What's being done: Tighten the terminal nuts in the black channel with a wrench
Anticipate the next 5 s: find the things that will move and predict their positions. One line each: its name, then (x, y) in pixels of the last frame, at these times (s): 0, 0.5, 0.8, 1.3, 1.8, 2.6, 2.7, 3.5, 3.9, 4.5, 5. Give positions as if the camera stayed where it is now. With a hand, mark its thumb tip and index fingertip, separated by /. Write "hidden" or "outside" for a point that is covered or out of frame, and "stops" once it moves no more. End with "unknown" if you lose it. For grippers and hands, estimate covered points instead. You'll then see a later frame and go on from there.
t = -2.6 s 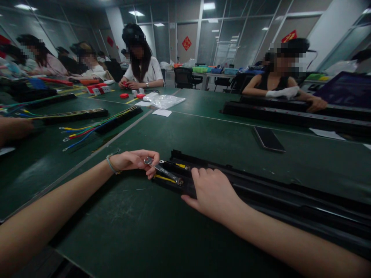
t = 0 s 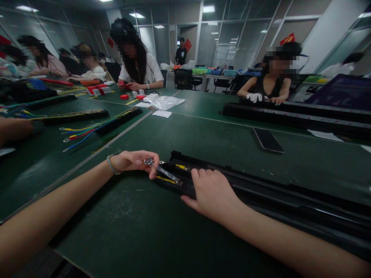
left hand: (141, 165)/(156, 167) (141, 165)/(156, 167) (142, 166)/(157, 168) (153, 170)/(159, 171) (155, 169)/(159, 172) (156, 169)/(159, 172) (157, 169)/(159, 173) (158, 170)/(158, 174) (159, 171)/(157, 176) (156, 174)/(159, 175) (152, 168)/(157, 166)

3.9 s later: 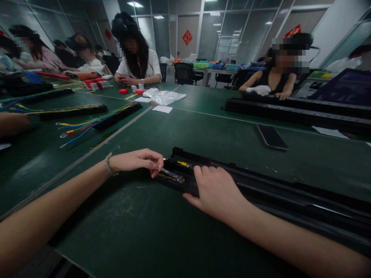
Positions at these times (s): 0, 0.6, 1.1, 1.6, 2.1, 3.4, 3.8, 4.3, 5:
left hand: (161, 169)/(159, 173) (158, 171)/(160, 172) (153, 165)/(158, 163) (147, 165)/(155, 167) (146, 165)/(155, 166) (157, 171)/(158, 172) stops

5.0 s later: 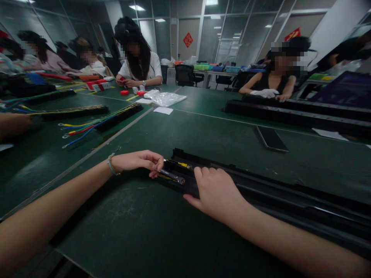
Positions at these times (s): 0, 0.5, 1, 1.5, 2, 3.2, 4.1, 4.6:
left hand: (160, 170)/(159, 173) (150, 168)/(159, 168) (147, 167)/(158, 168) (146, 165)/(160, 164) (145, 165)/(159, 165) (145, 163)/(158, 165) (146, 163)/(158, 165) (148, 168)/(160, 169)

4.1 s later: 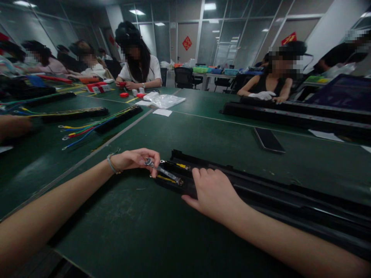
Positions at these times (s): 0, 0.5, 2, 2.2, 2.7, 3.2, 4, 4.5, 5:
left hand: (145, 165)/(157, 166) (147, 169)/(159, 170) (159, 171)/(159, 175) (158, 171)/(158, 175) (158, 171)/(159, 174) (155, 168)/(162, 169) (151, 168)/(160, 168) (155, 171)/(160, 170) (156, 171)/(159, 172)

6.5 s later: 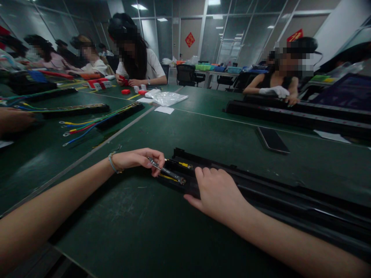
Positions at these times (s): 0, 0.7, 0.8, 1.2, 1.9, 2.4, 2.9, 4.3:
left hand: (155, 168)/(162, 168) (152, 167)/(163, 166) (151, 167)/(162, 166) (150, 167)/(160, 167) (150, 165)/(165, 163) (148, 167)/(161, 167) (149, 165)/(166, 159) (147, 165)/(161, 164)

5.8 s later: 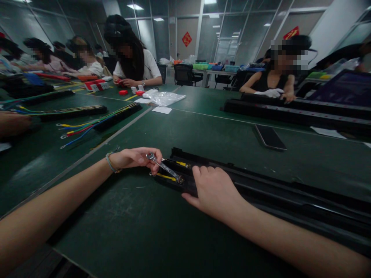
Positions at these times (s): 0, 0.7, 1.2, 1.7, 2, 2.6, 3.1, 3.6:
left hand: (145, 164)/(160, 162) (151, 167)/(161, 164) (154, 167)/(162, 166) (156, 169)/(161, 167) (157, 168)/(161, 167) (157, 167)/(161, 168) (158, 167)/(160, 168) (161, 165)/(160, 167)

